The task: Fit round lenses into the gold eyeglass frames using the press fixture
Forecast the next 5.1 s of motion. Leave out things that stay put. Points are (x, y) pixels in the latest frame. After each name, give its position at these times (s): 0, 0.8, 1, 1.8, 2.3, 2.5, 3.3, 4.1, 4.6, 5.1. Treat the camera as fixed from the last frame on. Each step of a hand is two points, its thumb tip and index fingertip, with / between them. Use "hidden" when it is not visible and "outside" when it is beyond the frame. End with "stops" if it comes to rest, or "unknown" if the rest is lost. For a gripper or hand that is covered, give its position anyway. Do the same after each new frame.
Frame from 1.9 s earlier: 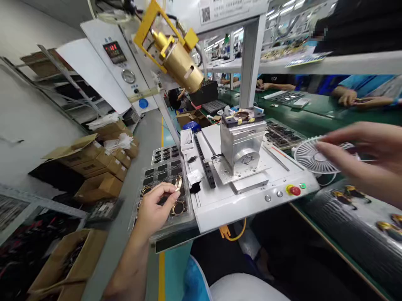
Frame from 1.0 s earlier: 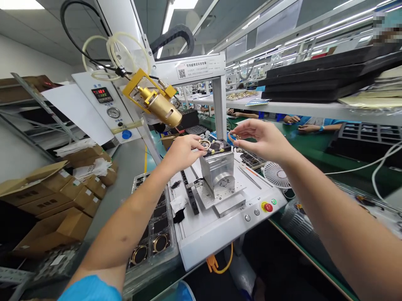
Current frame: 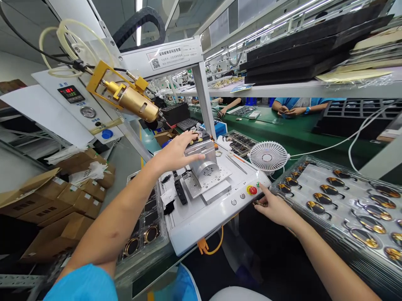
gold ring frame: (263, 201) (252, 246) (251, 245) (243, 246) (239, 251) (241, 252) (224, 248) (245, 256) (232, 237) (233, 239)
round black lens with ribbon cable: hidden hidden hidden (288, 176) (274, 202) (251, 226) (221, 215) (244, 221) (247, 229) (233, 240)
left hand: (203, 157)/(197, 135) (249, 255)/(248, 234) (252, 256)/(249, 234) (249, 257)/(242, 238) (243, 265)/(240, 237) (239, 271)/(241, 225) (228, 267)/(218, 221) (251, 277)/(248, 238) (235, 251)/(231, 227) (237, 259)/(229, 229)
right hand: (256, 203)/(259, 183) (253, 275)/(251, 228) (251, 273)/(251, 232) (289, 181)/(289, 176) (276, 199)/(267, 193) (255, 226)/(247, 226) (231, 185)/(237, 184) (241, 223)/(241, 222) (242, 228)/(248, 232) (230, 241)/(244, 238)

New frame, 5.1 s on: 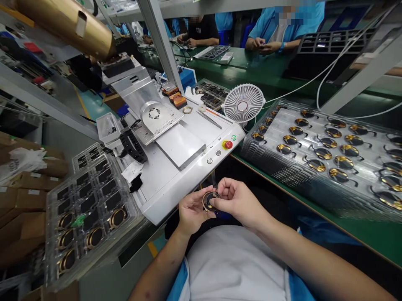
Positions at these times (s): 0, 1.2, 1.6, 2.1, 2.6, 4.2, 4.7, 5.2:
gold ring frame: (210, 201) (209, 200) (195, 190) (201, 190) (202, 190) hidden hidden hidden
gold ring frame: (65, 221) (65, 221) (65, 221) (65, 221) (65, 221) (65, 221) (64, 230) (73, 202)
round black lens with ribbon cable: (210, 201) (209, 199) (195, 189) (201, 190) (202, 190) hidden hidden hidden
left hand: (215, 216)/(205, 191) (216, 213)/(204, 193) (200, 197)/(193, 184) (209, 198)/(189, 177) (210, 197)/(193, 176) (188, 196)/(187, 185) (75, 221)/(75, 219) (77, 211)/(80, 215)
right hand: (207, 204)/(220, 196) (204, 199)/(217, 203) (198, 146)/(208, 149) (202, 178)/(212, 181) (201, 188)/(209, 192) unknown

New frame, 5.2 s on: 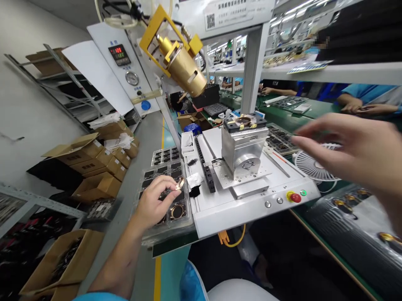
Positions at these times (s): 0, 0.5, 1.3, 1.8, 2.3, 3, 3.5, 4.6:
gold ring frame: (244, 120) (241, 119) (334, 164) (315, 203) (311, 208) (304, 215) (293, 249) (284, 261)
gold ring frame: (180, 184) (208, 134) (253, 117) hidden hidden (270, 111) (270, 111) hidden
left hand: (175, 190)/(174, 194) (211, 147)/(207, 135) (247, 124)/(243, 131) (255, 148)/(249, 119) (252, 155)/(248, 123) (257, 247)/(266, 232) (288, 258)/(280, 235) (274, 270)/(279, 232)
right hand: (288, 139)/(291, 137) (243, 124)/(237, 121) (328, 172)/(321, 161) (307, 205)/(308, 195) (299, 208)/(302, 191) (292, 217)/(292, 194) (284, 271)/(289, 238) (308, 240)/(297, 237)

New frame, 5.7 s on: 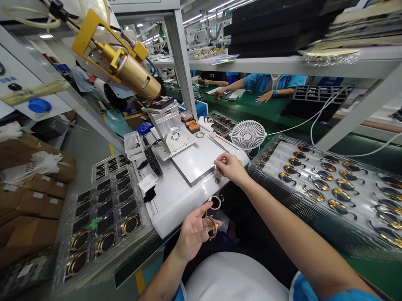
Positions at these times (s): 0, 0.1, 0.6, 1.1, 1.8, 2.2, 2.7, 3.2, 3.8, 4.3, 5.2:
gold ring frame: (210, 227) (210, 230) (229, 229) (227, 228) (217, 218) (212, 211) (215, 215) (215, 214) (215, 214) (200, 205) (207, 205)
round black lens with ribbon cable: (215, 202) (213, 203) (219, 193) (224, 197) (225, 197) (226, 204) (216, 215) (216, 215) (215, 214) (200, 204) (207, 205)
left hand: (207, 236)/(211, 204) (207, 240)/(210, 205) (234, 243)/(221, 199) (231, 243)/(222, 205) (215, 227)/(226, 208) (213, 222)/(207, 202) (220, 229)/(210, 205) (220, 228)/(210, 206) (219, 227)/(208, 207) (203, 212)/(194, 193) (212, 214)/(198, 191)
right hand: (214, 163)/(217, 164) (213, 161)/(216, 161) (217, 201)/(213, 193) (222, 198)/(221, 197) (222, 199)/(224, 200) (221, 204)/(226, 207) (214, 216)/(223, 209) (213, 215)/(220, 206) (209, 212)/(220, 215) (209, 158)/(218, 162) (208, 203)/(214, 209)

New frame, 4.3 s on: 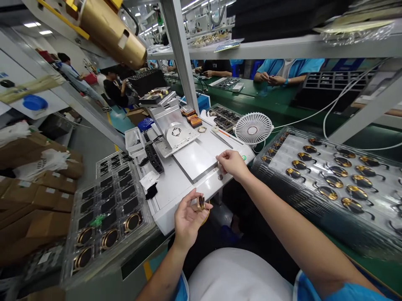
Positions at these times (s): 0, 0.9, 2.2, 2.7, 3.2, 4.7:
gold ring frame: hidden (172, 104) (172, 104) (172, 104) (172, 104) (241, 176)
gold ring frame: (133, 222) (133, 222) (133, 222) (133, 222) (125, 207) (174, 102)
left hand: (204, 210)/(195, 191) (214, 212)/(199, 188) (213, 219)/(211, 211) (142, 240)/(142, 224) (124, 216)/(128, 216) (181, 121)/(173, 107)
right hand: (211, 154)/(220, 158) (209, 201)/(216, 207) unknown

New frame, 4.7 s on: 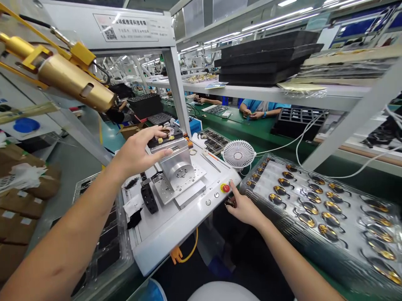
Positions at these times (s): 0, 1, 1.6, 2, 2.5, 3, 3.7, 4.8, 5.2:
gold ring frame: (231, 201) (221, 237) (213, 249) (224, 259) (208, 258) (199, 259) (220, 258) (206, 242) (207, 246)
gold ring frame: (167, 133) (153, 121) hidden hidden hidden hidden hidden hidden hidden
round black lens with ribbon cable: hidden (296, 165) (292, 164) (251, 214) (209, 228) (193, 225) (214, 221) (206, 241) (208, 243)
left hand: (172, 151)/(166, 138) (222, 243)/(218, 227) (215, 255)/(211, 239) (223, 272)/(223, 238) (203, 267)/(209, 233) (201, 274)/(194, 227) (226, 282)/(216, 235) (209, 260)/(202, 229) (211, 267)/(202, 234)
right hand: (228, 206)/(228, 182) (232, 240)/(231, 212) (293, 168)/(292, 170) (254, 208)/(244, 203) (220, 226)/(220, 231) (203, 187)/(211, 187) (213, 221)/(215, 223) (205, 246)/(217, 242) (206, 248)/(216, 238)

